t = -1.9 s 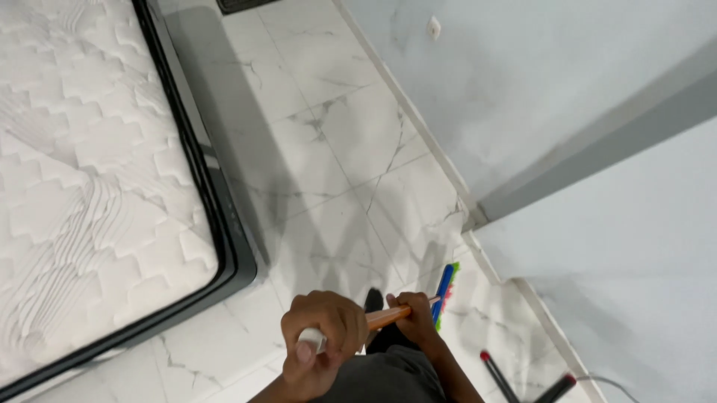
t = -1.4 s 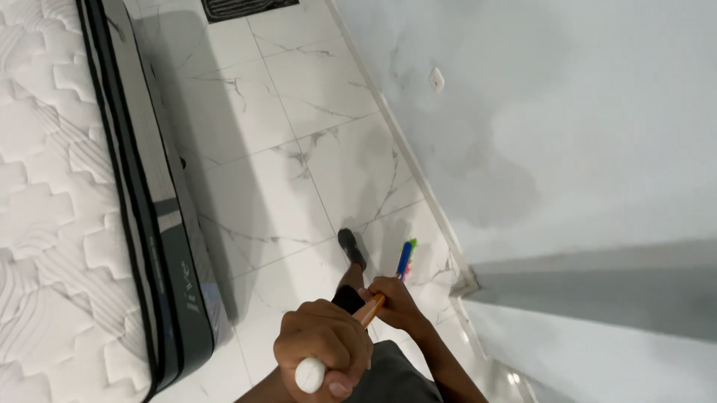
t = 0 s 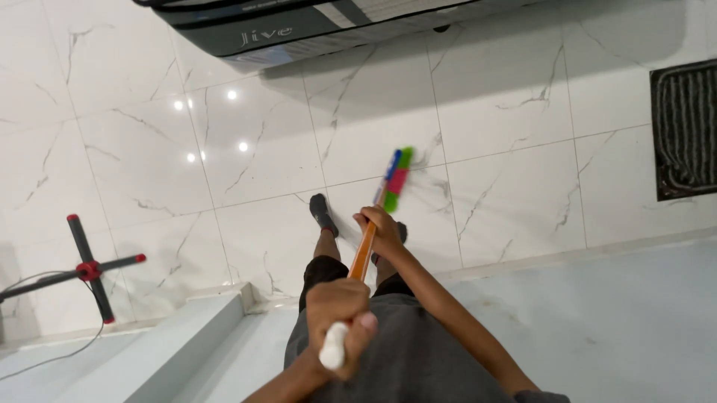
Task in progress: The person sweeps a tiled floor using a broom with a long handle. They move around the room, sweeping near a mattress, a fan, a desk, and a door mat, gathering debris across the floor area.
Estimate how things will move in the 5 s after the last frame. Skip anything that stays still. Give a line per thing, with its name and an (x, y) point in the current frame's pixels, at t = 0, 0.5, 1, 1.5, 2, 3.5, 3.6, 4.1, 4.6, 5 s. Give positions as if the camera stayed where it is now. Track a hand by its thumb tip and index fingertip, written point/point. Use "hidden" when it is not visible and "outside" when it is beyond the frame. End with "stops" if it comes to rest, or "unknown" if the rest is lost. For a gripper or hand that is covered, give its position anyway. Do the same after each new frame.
orange-handled broom: (366, 244) (351, 232) (203, 244) (198, 206) (220, 156) (177, 195) (218, 186) (280, 236) (130, 302) (47, 327)
left hand: (371, 317)/(346, 329) (275, 254)/(276, 285) (148, 307)/(129, 332) (96, 291)/(99, 317) (164, 164)/(164, 200) (94, 271)/(107, 306) (135, 233)/(152, 266) (193, 257)/(206, 273) (65, 381)/(70, 399) outside
right hand: (354, 216)/(363, 223) (369, 209)/(379, 209) (229, 219)/(238, 224) (242, 188)/(259, 185) (250, 159)/(263, 158) (221, 194)/(238, 185) (255, 182)/(268, 176) (321, 222)/(322, 220) (170, 265)/(182, 267) (105, 280)/(122, 280)

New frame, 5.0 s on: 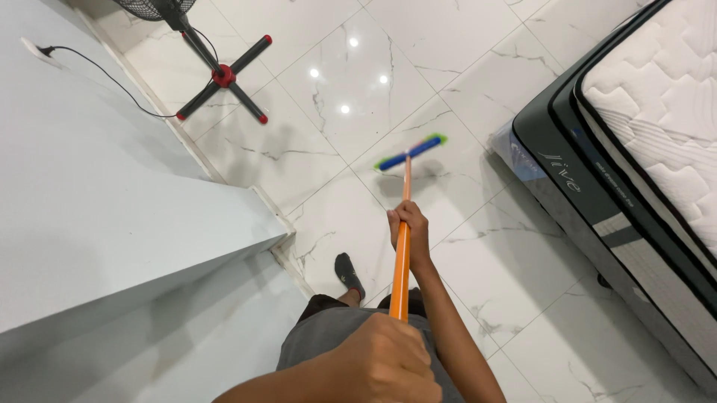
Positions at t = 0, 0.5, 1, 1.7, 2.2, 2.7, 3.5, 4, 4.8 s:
orange-handled broom: (403, 241) (500, 233) (521, 297) (553, 368) (508, 344) (499, 235) (437, 299) (407, 247) (415, 227)
left hand: (428, 400)/(397, 389) (551, 266)/(522, 279) (649, 397)/outside (526, 379)/(498, 397) (482, 328)/(490, 333) (462, 217)/(468, 228) (417, 293)/(420, 297) (392, 223)/(400, 235) (409, 212)/(409, 227)
right hand: (388, 210)/(395, 224) (463, 225)/(477, 234) (474, 291)/(487, 280) outside (530, 341)/(536, 342) (570, 249)/(585, 240) (454, 286)/(457, 289) (447, 240)/(471, 244) (477, 206)/(485, 219)

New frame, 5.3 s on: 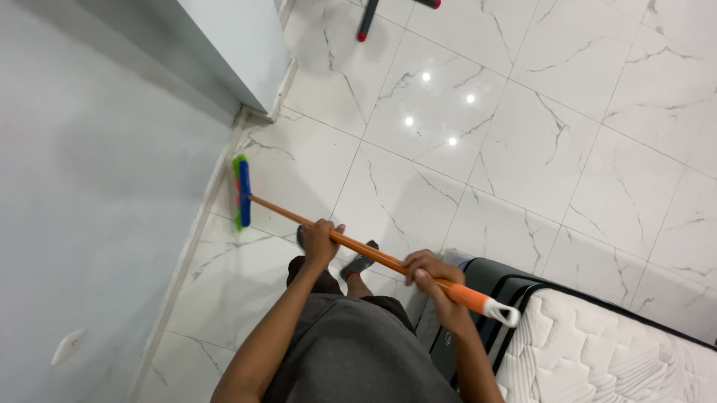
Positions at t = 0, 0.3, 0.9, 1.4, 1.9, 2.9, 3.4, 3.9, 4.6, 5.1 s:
orange-handled broom: (347, 242) (402, 237) (430, 222) (419, 128) (405, 65) (398, 16) (462, 48) (444, 49) (525, 59) (446, 182)
left hand: (343, 224)/(331, 237) (397, 219)/(384, 227) (418, 204)/(403, 214) (412, 129)/(402, 136) (398, 80)/(384, 90) (397, 34)/(382, 34) (461, 73)/(437, 74) (442, 74)/(420, 80) (574, 121)/(563, 110) (495, 197)/(495, 186)
right hand: (417, 272)/(422, 292) (456, 273)/(461, 289) (528, 256)/(528, 277) (467, 144)/(470, 159) (476, 47)/(472, 67) (436, 1)/(420, 13) (541, 32)/(518, 54) (521, 21)/(506, 46) (670, 28)/(678, 45) (430, 208)/(435, 213)

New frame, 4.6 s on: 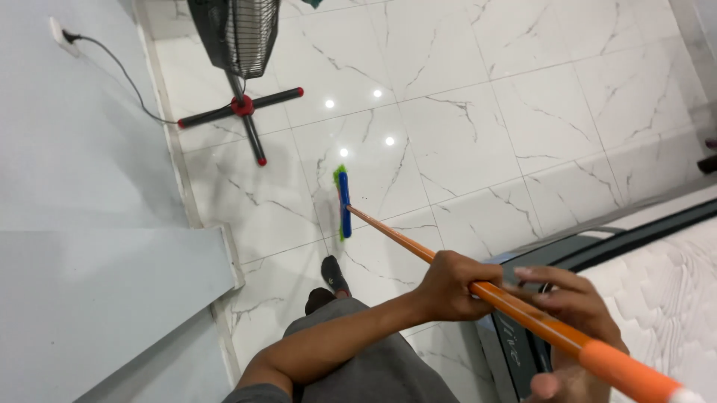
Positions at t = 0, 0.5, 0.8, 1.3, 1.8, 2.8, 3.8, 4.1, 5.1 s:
orange-handled broom: (426, 253) (434, 345) (405, 384) (357, 363) (320, 234) (330, 214) (346, 186) (381, 216) (420, 205)
left hand: (500, 295)/(486, 290) outside/(483, 385) outside (344, 334)/(352, 370) (272, 282)/(288, 277) (363, 156)/(330, 203) (318, 176)/(282, 206) (361, 118)/(373, 151) (451, 151)/(428, 151)
right hand: (542, 376)/(542, 291) (432, 337)/(438, 335) (413, 387)/(411, 396) (341, 360)/(347, 361) (325, 210)/(322, 216) (302, 225)/(310, 232) (340, 192)/(346, 205) (375, 240)/(378, 255) (408, 226)/(406, 234)

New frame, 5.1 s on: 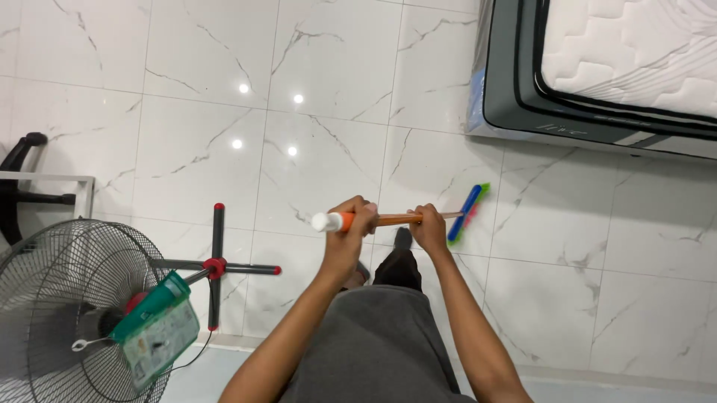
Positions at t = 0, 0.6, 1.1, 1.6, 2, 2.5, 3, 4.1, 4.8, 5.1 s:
orange-handled broom: (401, 218) (422, 162) (494, 175) (428, 149) (403, 136) (280, 48) (371, 38) outside outside outside
left hand: (373, 206)/(361, 230) (528, 179)/(503, 214) (483, 143)/(479, 165) (512, 138)/(494, 173) (381, 87)/(371, 116) outside/(269, 21) outside outside outside outside
right hand: (409, 212)/(415, 218) (380, 158)/(383, 163) (485, 185)/(488, 188) (391, 158)/(396, 162) (404, 154)/(408, 155) (278, 75)/(284, 77) (386, 71)/(390, 71) outside outside outside

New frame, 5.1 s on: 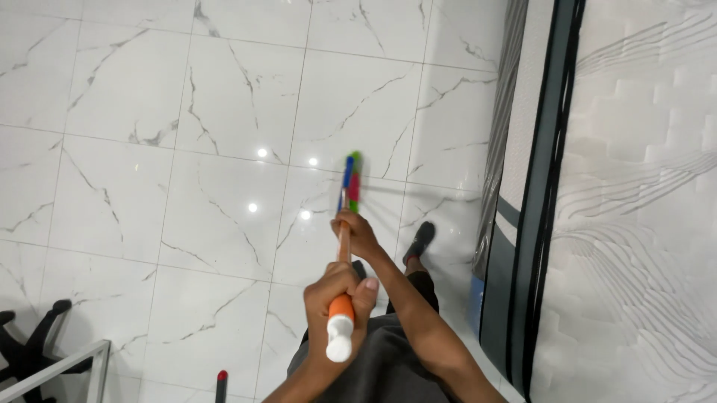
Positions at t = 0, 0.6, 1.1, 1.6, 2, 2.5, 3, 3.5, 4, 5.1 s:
orange-handled broom: (344, 244) (442, 163) (407, 106) (408, 95) (326, 25) (410, 14) outside outside outside outside
left hand: (373, 278)/(352, 303) (417, 137)/(409, 166) (467, 72)/(454, 113) (370, 43)/(369, 67) outside outside outside outside outside outside
right hand: (332, 223)/(340, 230) (440, 170)/(446, 171) (374, 125)/(382, 131) (414, 117)/(421, 119) (310, 61)/(318, 66) (418, 50)/(425, 53) outside outside outside outside

